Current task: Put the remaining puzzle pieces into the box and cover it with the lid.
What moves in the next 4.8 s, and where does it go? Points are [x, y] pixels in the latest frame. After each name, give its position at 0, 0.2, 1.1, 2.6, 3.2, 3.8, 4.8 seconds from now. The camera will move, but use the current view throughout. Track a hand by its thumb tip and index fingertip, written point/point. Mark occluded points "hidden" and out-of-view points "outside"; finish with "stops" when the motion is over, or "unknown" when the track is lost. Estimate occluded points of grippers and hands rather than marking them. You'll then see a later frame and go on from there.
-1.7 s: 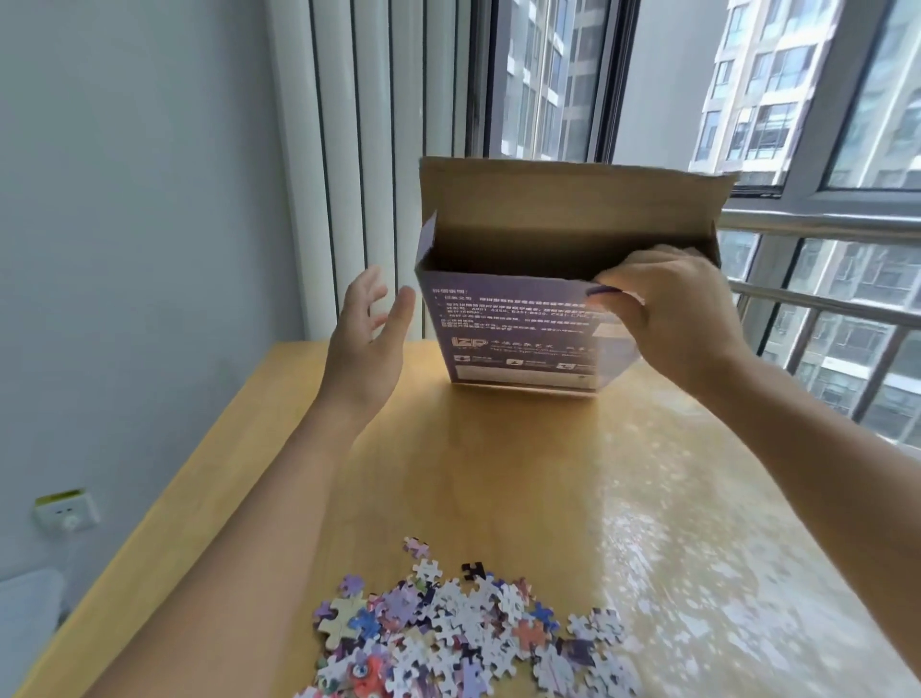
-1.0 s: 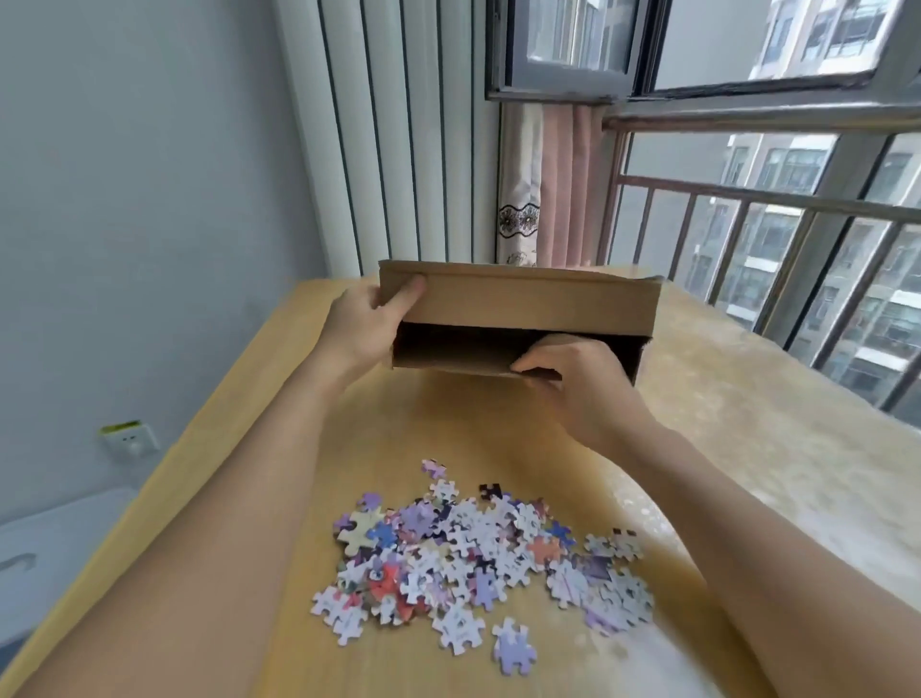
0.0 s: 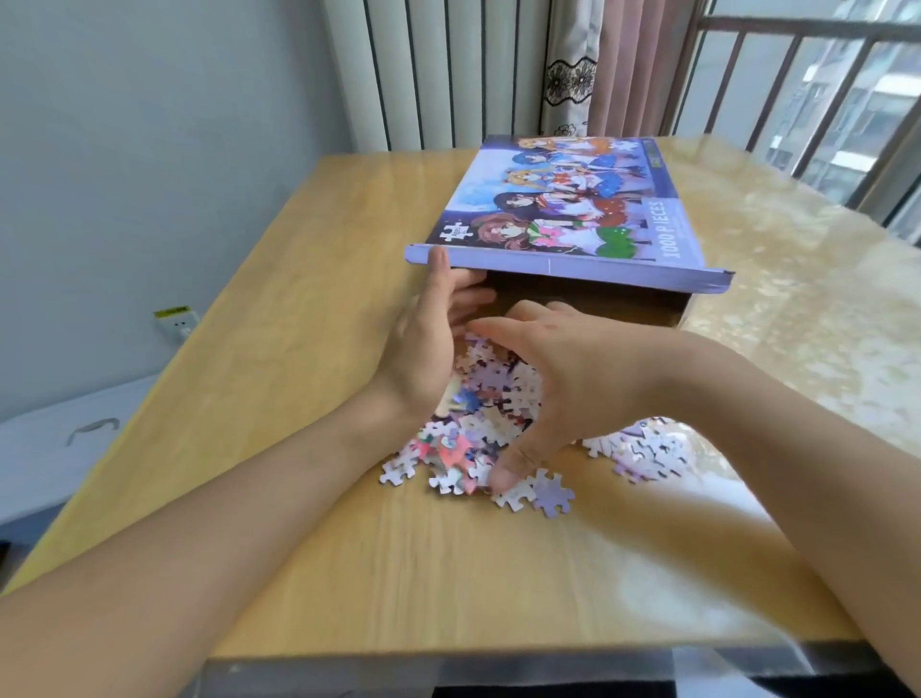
purple illustrated puzzle box: [568, 216] [568, 216] [568, 216] [568, 216] [537, 168] [545, 62] [566, 214]
pile of loose puzzle pieces: [486, 420] [475, 431] [530, 403] [555, 416] [555, 416] [555, 416] [562, 404]
handful of puzzle pieces: hidden hidden hidden [451, 320] [476, 230] hidden hidden
left hand: [434, 249]/[488, 274] [454, 239]/[494, 283] [525, 419]/[509, 304] [422, 289]/[485, 287] [451, 215]/[488, 209] [502, 30]/[451, 81] [551, 462]/[512, 308]
right hand: [486, 488]/[465, 334] [477, 527]/[426, 352] [512, 448]/[479, 372] [509, 306]/[485, 225] [616, 122]/[606, 147] outside/[592, 2] [588, 456]/[609, 348]

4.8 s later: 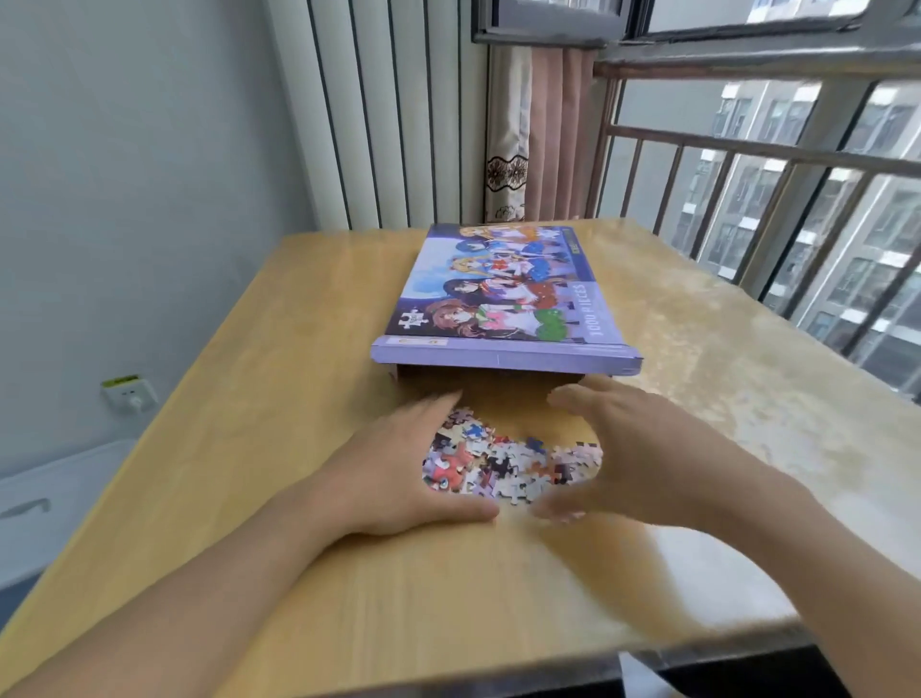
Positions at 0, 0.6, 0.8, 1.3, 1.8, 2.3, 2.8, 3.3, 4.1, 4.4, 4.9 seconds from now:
pile of loose puzzle pieces: [504, 463] [497, 473] [502, 476] [473, 470] [482, 477] [483, 482] [483, 482] [490, 498] [484, 498] [484, 498] [475, 490]
left hand: [498, 513]/[463, 381] [437, 358]/[480, 376] [434, 358]/[472, 379] [363, 390]/[402, 372] [353, 386]/[398, 379] [373, 387]/[418, 377] [364, 379]/[409, 377] [369, 384]/[407, 376] [370, 383]/[412, 374] [370, 394]/[409, 383] [366, 387]/[407, 382]
right hand: [526, 506]/[541, 413] [519, 493]/[532, 467] [512, 439]/[519, 422] [470, 545]/[440, 429] [466, 477]/[458, 441] [404, 396]/[416, 374] [483, 545]/[467, 412] [450, 482]/[436, 456] [453, 428]/[452, 400] [389, 404]/[391, 378] [481, 546]/[484, 463]

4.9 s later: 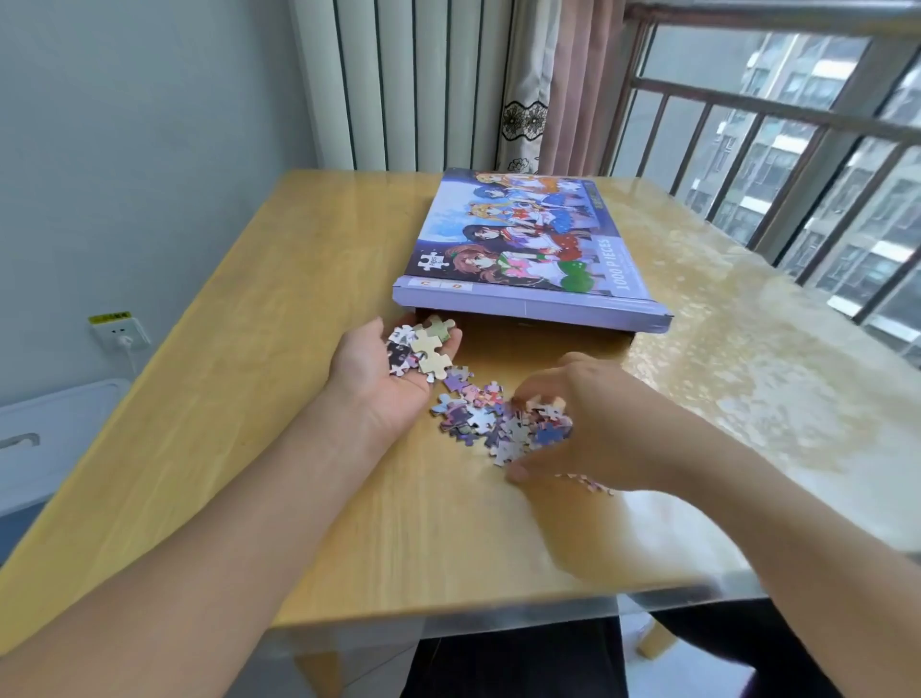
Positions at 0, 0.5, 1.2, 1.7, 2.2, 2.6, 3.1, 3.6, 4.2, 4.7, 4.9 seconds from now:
purple illustrated puzzle box: [527, 245] [527, 245] [522, 238] [517, 182] [527, 116] [544, 64] [512, 162] [506, 237] stops
pile of loose puzzle pieces: [504, 423] [525, 429] [525, 429] [525, 429] [525, 429] [525, 429] [525, 429] [525, 429] [522, 407] [485, 405] [497, 405]
handful of puzzle pieces: [420, 350] [430, 350] [440, 355] [476, 222] hidden hidden hidden hidden hidden hidden hidden
left hand: [386, 318]/[429, 315] [397, 312]/[440, 314] [408, 328]/[446, 321] [436, 215]/[463, 201] [422, 119]/[446, 108] outside [470, 187]/[472, 187] [486, 373]/[456, 337] [509, 379]/[506, 335] [424, 311]/[454, 308] [440, 309]/[469, 310]
right hand: [504, 478]/[505, 402] [513, 405]/[523, 388] [571, 297]/[553, 286] [593, 134]/[574, 167] [619, 57]/[602, 66] outside [581, 115]/[560, 136] [502, 326]/[500, 249] [527, 445]/[502, 375] [466, 428]/[458, 379] [491, 404]/[476, 369]

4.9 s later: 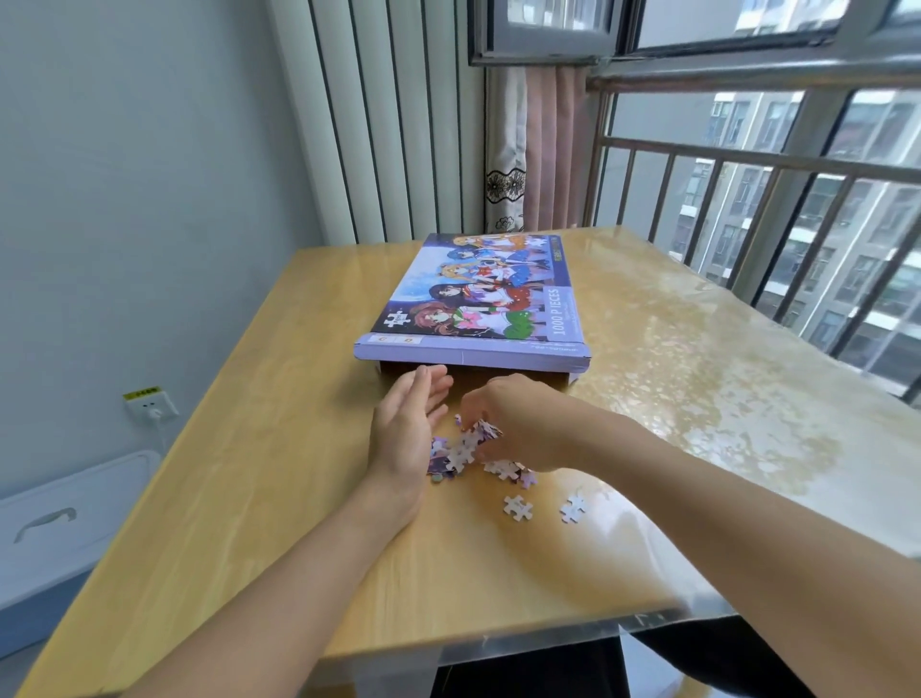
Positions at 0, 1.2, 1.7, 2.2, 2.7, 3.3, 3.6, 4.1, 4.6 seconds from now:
pile of loose puzzle pieces: [472, 450] [443, 447] [458, 467] [461, 479] [461, 479] [461, 479] [461, 479] [461, 479] [486, 478]
handful of puzzle pieces: hidden [383, 402] [386, 406] [391, 409] [392, 399] [402, 402] [409, 407] [407, 411] [418, 413]
left hand: [422, 369]/[448, 367] [349, 375]/[389, 367] [357, 375]/[393, 369] [364, 371]/[400, 370] [381, 382]/[402, 371] [399, 382]/[415, 371] [404, 387]/[423, 379] [390, 388]/[423, 382] [397, 383]/[433, 377]
right hand: [474, 449]/[460, 418] [436, 475]/[427, 429] [449, 467]/[442, 423] [470, 418]/[457, 400] [449, 484]/[433, 419] [465, 463]/[460, 455] [466, 378]/[465, 386] [515, 515]/[501, 434] [523, 483]/[514, 462]

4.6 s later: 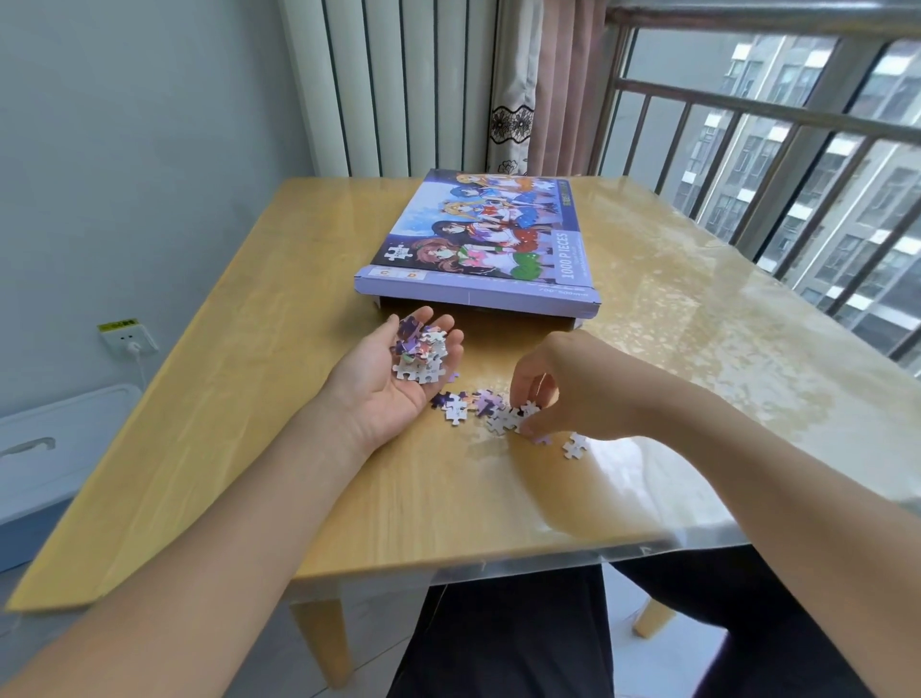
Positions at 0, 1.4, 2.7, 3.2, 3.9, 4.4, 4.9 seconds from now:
pile of loose puzzle pieces: [498, 412] [496, 405] [466, 408] stops
handful of puzzle pieces: [419, 353] [415, 355] [382, 339] [325, 334] [373, 340] [379, 341] [393, 344]
left hand: [398, 321]/[437, 316] [398, 325]/[432, 321] [376, 322]/[393, 306] [299, 315]/[330, 302] [349, 306]/[391, 303] [357, 308]/[397, 306] [376, 318]/[414, 313]
right hand: [525, 425]/[516, 404] [508, 432]/[492, 385] [426, 338]/[429, 302] [462, 416]/[447, 387] [466, 415]/[503, 381] [468, 424]/[478, 404] [387, 321]/[399, 304]

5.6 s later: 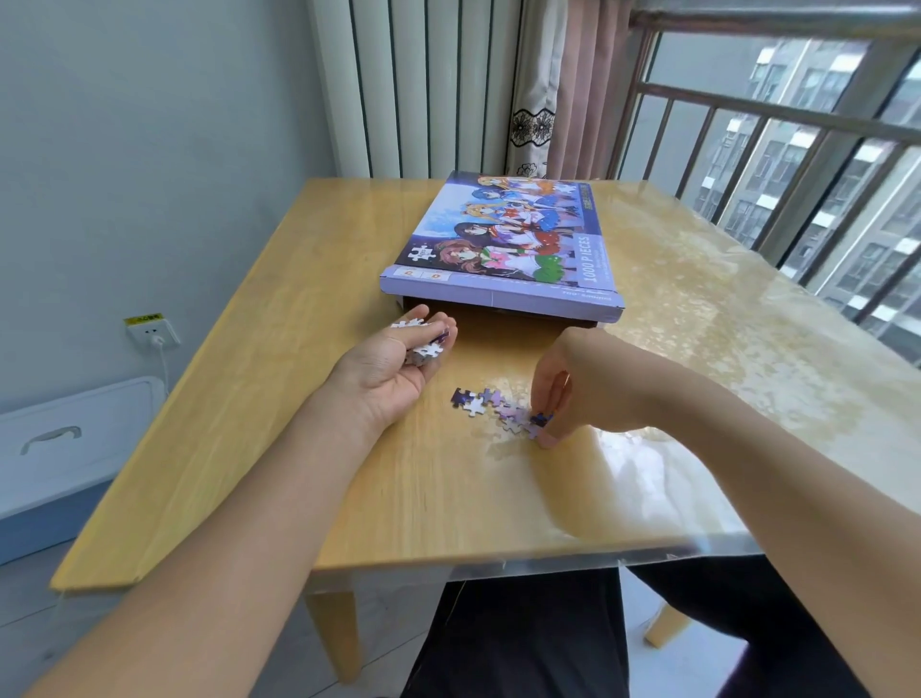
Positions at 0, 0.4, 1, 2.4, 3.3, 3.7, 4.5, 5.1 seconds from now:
handful of puzzle pieces: [422, 340] [425, 341] [433, 345] [399, 333] [412, 344] [419, 347] stops
left hand: [447, 329]/[439, 311] [450, 337]/[445, 310] [426, 322]/[452, 313] [383, 311]/[409, 298] [392, 312]/[428, 308] [397, 314]/[434, 313] [381, 310]/[429, 311] [390, 316]/[434, 316]
right hand: [537, 448]/[540, 416] [538, 448]/[541, 420] [469, 329]/[473, 306] [503, 436]/[498, 388] [511, 351]/[511, 359] [472, 334]/[470, 316] [509, 435]/[505, 417] [478, 367]/[472, 342]

